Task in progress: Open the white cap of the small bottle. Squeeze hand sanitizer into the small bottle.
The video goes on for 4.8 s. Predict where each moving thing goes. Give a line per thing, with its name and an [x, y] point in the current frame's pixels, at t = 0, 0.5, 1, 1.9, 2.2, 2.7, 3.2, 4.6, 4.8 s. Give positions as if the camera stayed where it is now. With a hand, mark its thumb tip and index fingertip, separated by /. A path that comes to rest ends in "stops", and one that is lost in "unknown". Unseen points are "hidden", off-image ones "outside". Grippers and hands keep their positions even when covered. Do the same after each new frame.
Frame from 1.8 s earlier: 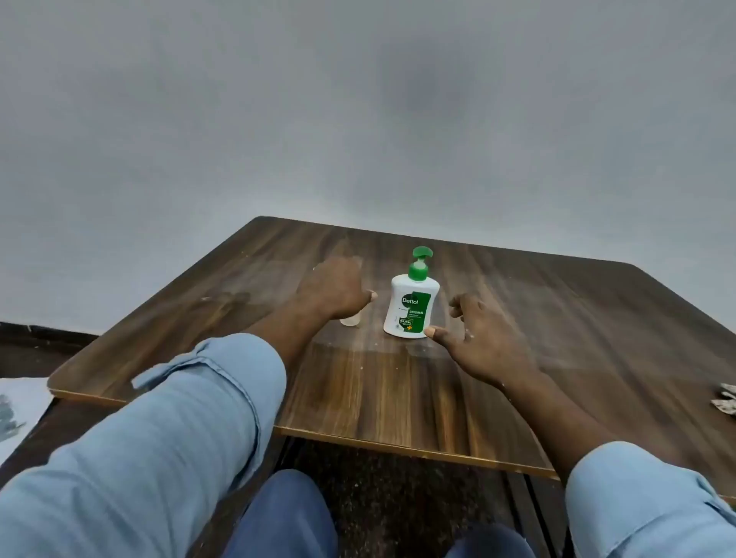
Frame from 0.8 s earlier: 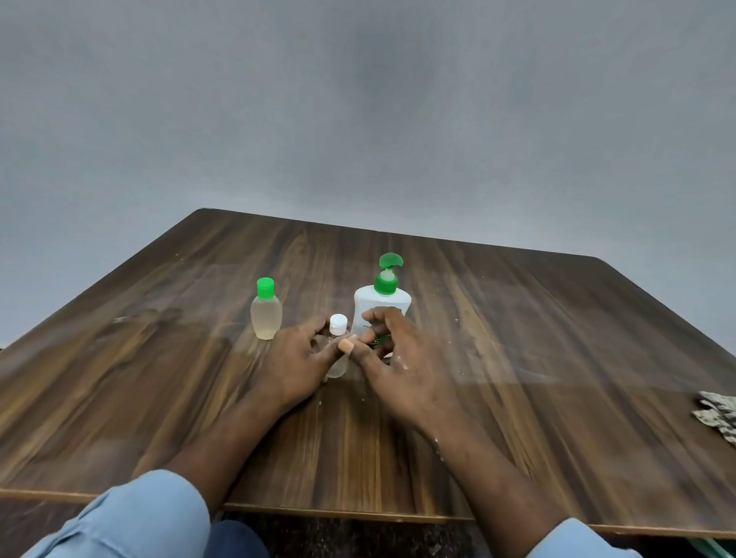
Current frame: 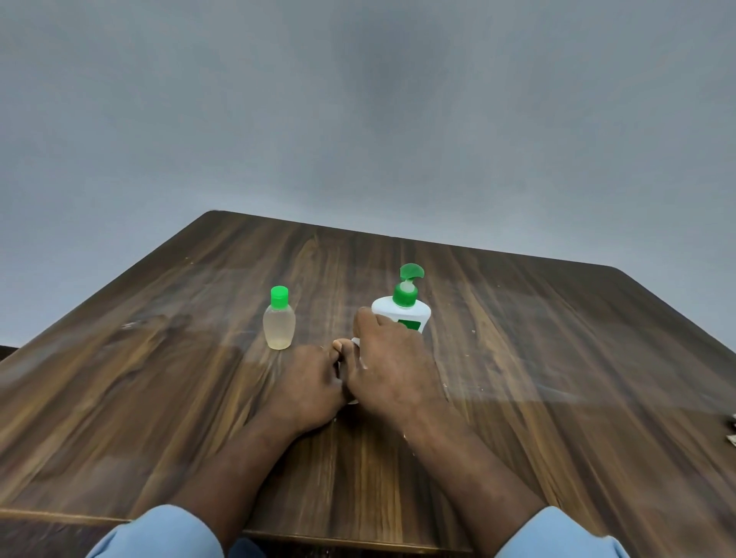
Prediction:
small clear plastic bottle: [347, 381] [350, 374] [350, 373] [354, 371] [355, 370] [358, 366] [379, 315] [373, 316] [374, 312]
small white screw cap: [355, 343] [358, 342] [354, 342] [379, 323] [462, 345] [474, 375] stops
left hand: [349, 374]/[349, 379] [358, 379]/[351, 380] [366, 377]/[358, 373] [379, 380]/[370, 364] [383, 380]/[368, 352] [388, 376]/[368, 343] [415, 316]/[372, 299] [375, 290]/[388, 297] [376, 295]/[388, 294]
right hand: [342, 342]/[354, 332] [345, 345]/[354, 327] [355, 352]/[346, 328] [372, 332]/[374, 314] [459, 343]/[463, 332] [469, 363]/[486, 364] [423, 208]/[429, 232] [387, 256]/[386, 263] [380, 249]/[392, 273]

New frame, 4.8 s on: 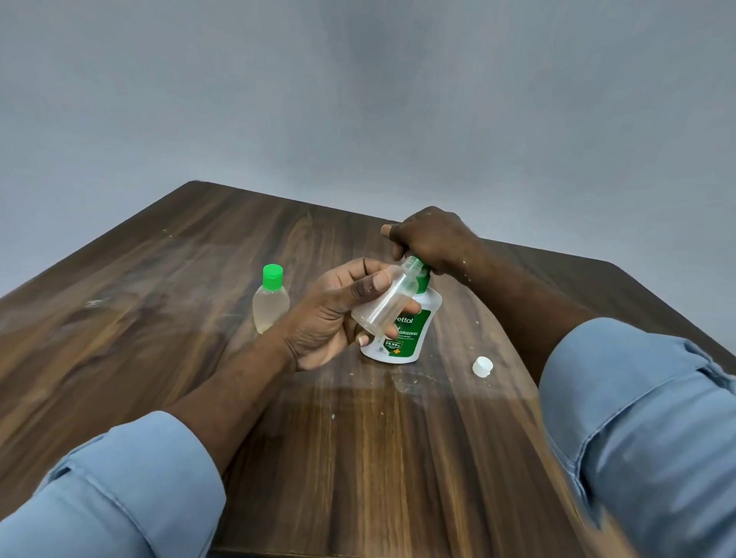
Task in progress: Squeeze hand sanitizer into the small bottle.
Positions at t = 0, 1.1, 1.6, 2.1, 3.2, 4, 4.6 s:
left hand: [392, 278]/[400, 278] [386, 290]/[402, 286] stops

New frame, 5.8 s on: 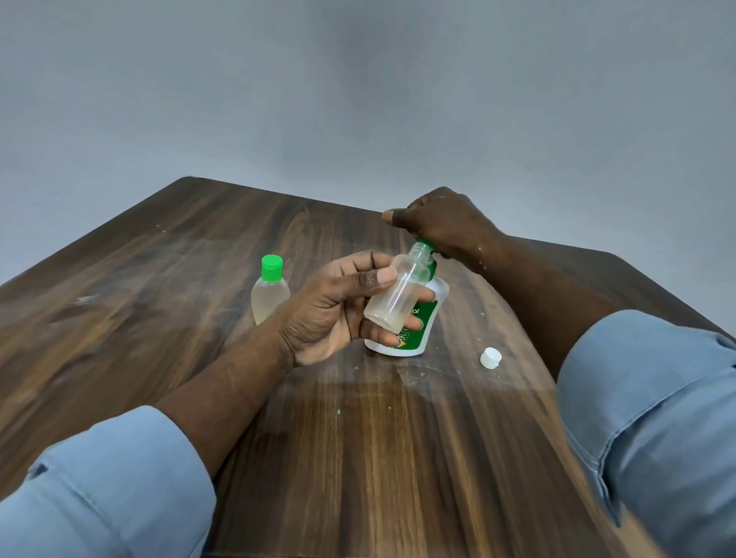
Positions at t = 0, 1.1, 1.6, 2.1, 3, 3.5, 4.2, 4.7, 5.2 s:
right hand: [385, 210]/[415, 237] [386, 207]/[425, 235] [387, 213]/[417, 235] [379, 213]/[409, 243] [374, 222]/[416, 240] [375, 224]/[417, 239] [380, 221]/[413, 241] [379, 219]/[415, 240] [381, 214]/[412, 240]

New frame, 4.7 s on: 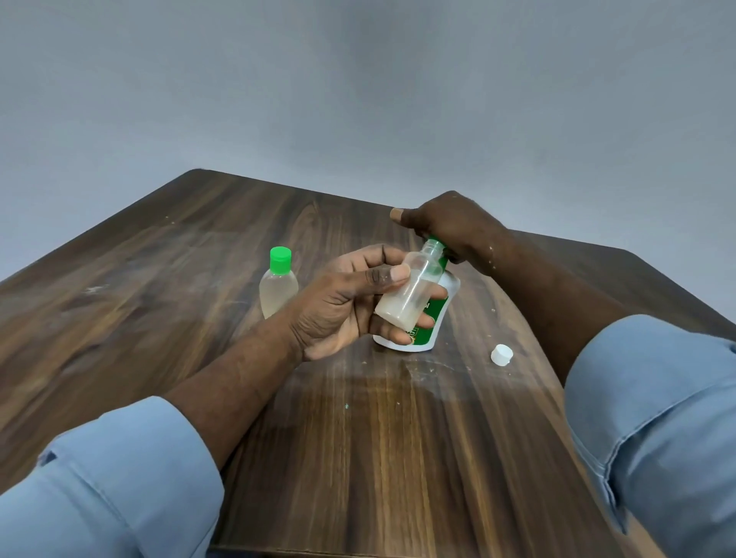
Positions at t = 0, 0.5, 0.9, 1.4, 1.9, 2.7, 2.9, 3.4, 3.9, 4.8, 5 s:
left hand: [404, 272]/[423, 266] [403, 268]/[424, 263] [407, 270]/[427, 263] [408, 272]/[428, 266] [409, 268]/[429, 259] [418, 266]/[430, 257] [418, 273]/[428, 264] [415, 268]/[427, 260] [412, 272]/[426, 265] [412, 267]/[426, 260] [407, 275]/[424, 267]
right hand: [390, 212]/[426, 233] [391, 206]/[423, 234] [397, 208]/[427, 230] [399, 207]/[433, 231] [388, 212]/[408, 231] [401, 217]/[407, 233] [395, 219]/[407, 235] [386, 213]/[413, 231] [387, 217]/[413, 236] [387, 210]/[415, 229] [387, 219]/[413, 234]

